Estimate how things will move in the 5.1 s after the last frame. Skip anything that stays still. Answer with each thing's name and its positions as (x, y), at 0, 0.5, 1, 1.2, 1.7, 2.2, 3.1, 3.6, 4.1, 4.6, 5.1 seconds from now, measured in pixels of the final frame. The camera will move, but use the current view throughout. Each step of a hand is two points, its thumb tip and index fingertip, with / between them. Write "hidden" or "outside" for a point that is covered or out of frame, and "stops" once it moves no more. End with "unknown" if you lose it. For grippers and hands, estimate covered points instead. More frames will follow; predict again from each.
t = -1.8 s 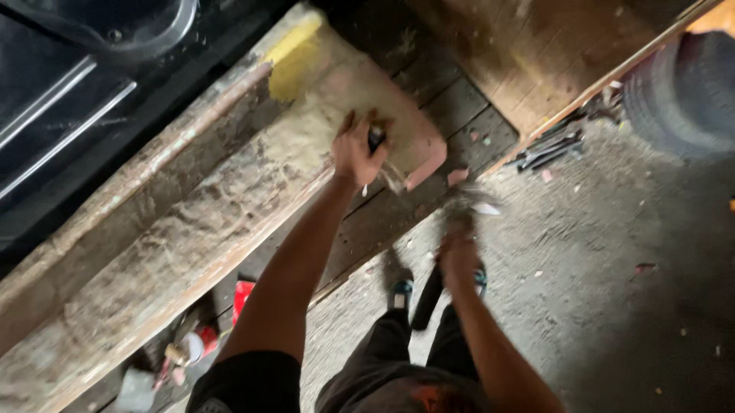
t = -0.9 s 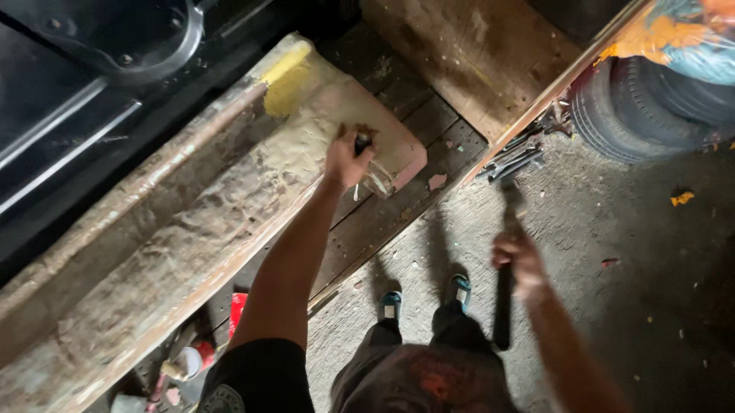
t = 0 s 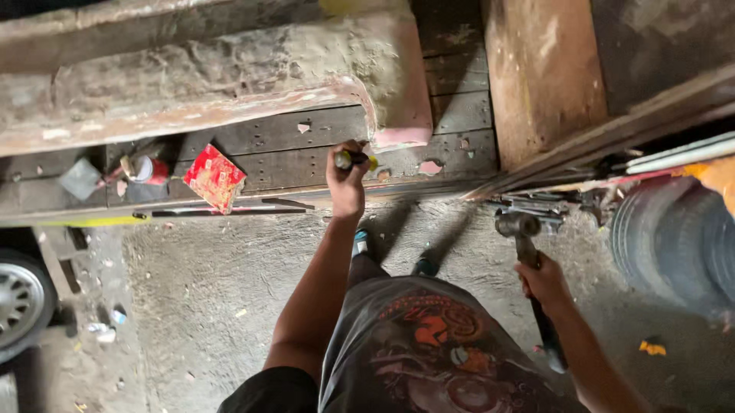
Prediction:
left hand: (367, 164)/(354, 149) (359, 166)/(345, 160) (377, 167)/(358, 159) (382, 175)/(371, 162) (405, 179)/(407, 174) (416, 164)/(419, 152) (420, 167)/(423, 152) (424, 151)/(421, 146) (414, 163)/(415, 159) (428, 177)/(432, 164) (431, 177)/(439, 164)
right hand: (515, 261)/(520, 264) (529, 260)/(534, 259) (530, 261)/(533, 258) (530, 260)/(534, 257) (523, 258)/(526, 253) (516, 258)/(516, 221) (514, 249)/(524, 239) (474, 225)/(481, 225) (476, 210)/(484, 214) (491, 235)/(501, 248) (491, 239)/(499, 248)

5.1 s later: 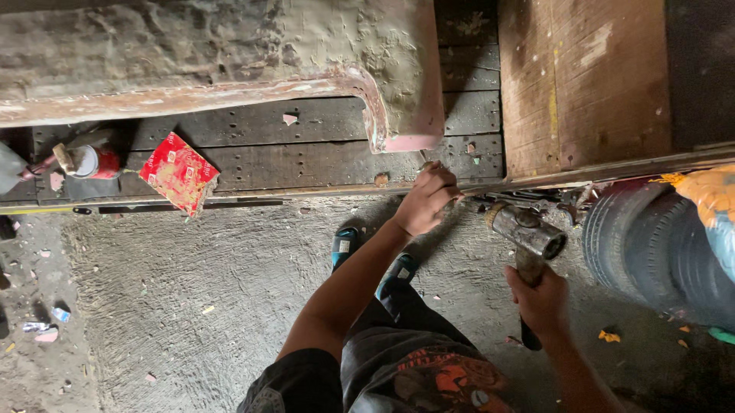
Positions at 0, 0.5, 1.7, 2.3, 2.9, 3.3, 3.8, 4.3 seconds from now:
left hand: (448, 203)/(461, 193) (437, 176)/(442, 175) (468, 204)/(464, 195) (447, 203)/(446, 203) (444, 207)/(444, 205) (449, 200)/(446, 203) (446, 199)/(444, 199) (444, 195)/(442, 196)
right hand: (508, 270)/(514, 279) (506, 267)/(515, 280) (509, 268)/(516, 278) (509, 268)/(516, 277) (504, 267)/(513, 272) (494, 267)/(502, 263) (487, 266)/(497, 263) (489, 267)/(498, 258)

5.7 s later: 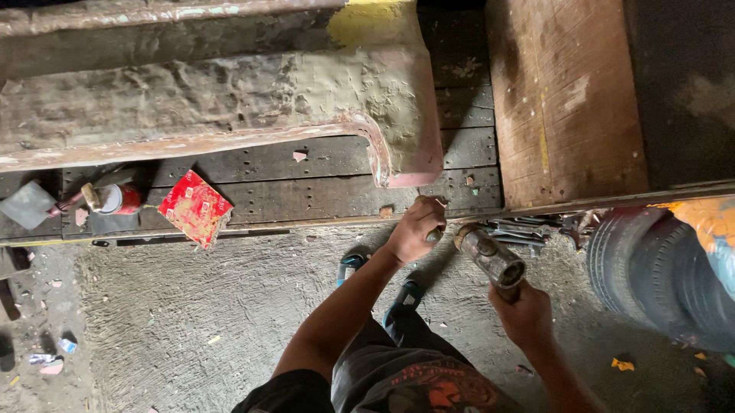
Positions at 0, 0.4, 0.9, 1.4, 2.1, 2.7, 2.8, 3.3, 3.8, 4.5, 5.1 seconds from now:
left hand: (438, 231)/(440, 225) (440, 235)/(444, 229) (454, 236)/(451, 237) (447, 226)/(446, 227) (339, 216)/(355, 215) (340, 216)/(344, 212) (333, 218)/(338, 215) (320, 211)/(330, 207) (343, 205)/(346, 198) (347, 201)/(330, 193) (329, 181)/(321, 183)
right hand: (491, 288)/(498, 287) (482, 293)/(489, 288) (497, 296)/(508, 306) (500, 298)/(510, 299) (515, 294)/(521, 301) (519, 282)/(525, 292) (514, 277)/(518, 290) (485, 265)/(494, 269) (477, 256)/(485, 264) (476, 252)/(485, 258) (409, 200)/(422, 197)

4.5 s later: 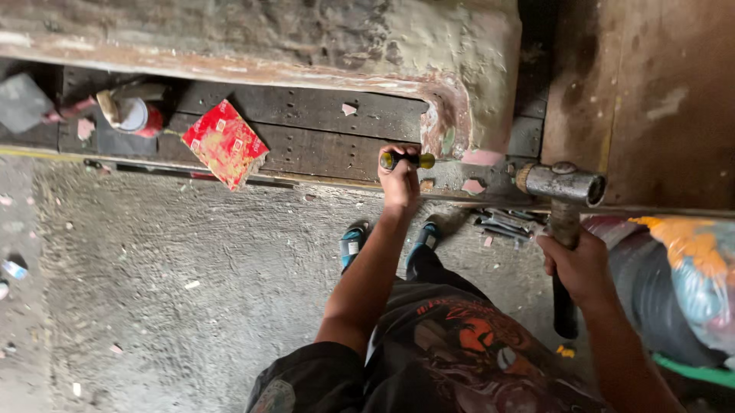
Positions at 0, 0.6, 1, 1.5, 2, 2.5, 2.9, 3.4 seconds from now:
left hand: (412, 163)/(398, 151) (408, 137)/(398, 137) (415, 128)/(406, 130) (410, 134)/(403, 138) (407, 137)/(401, 143) (419, 140)/(412, 146) (416, 143)/(410, 147) (426, 138)/(416, 140)
right hand: (540, 239)/(547, 246) (520, 167)/(534, 167) (417, 116)/(421, 87) (450, 85)/(454, 55) (436, 95)/(423, 60) (414, 128)/(364, 110) (401, 100)/(355, 65) (426, 114)/(380, 96)

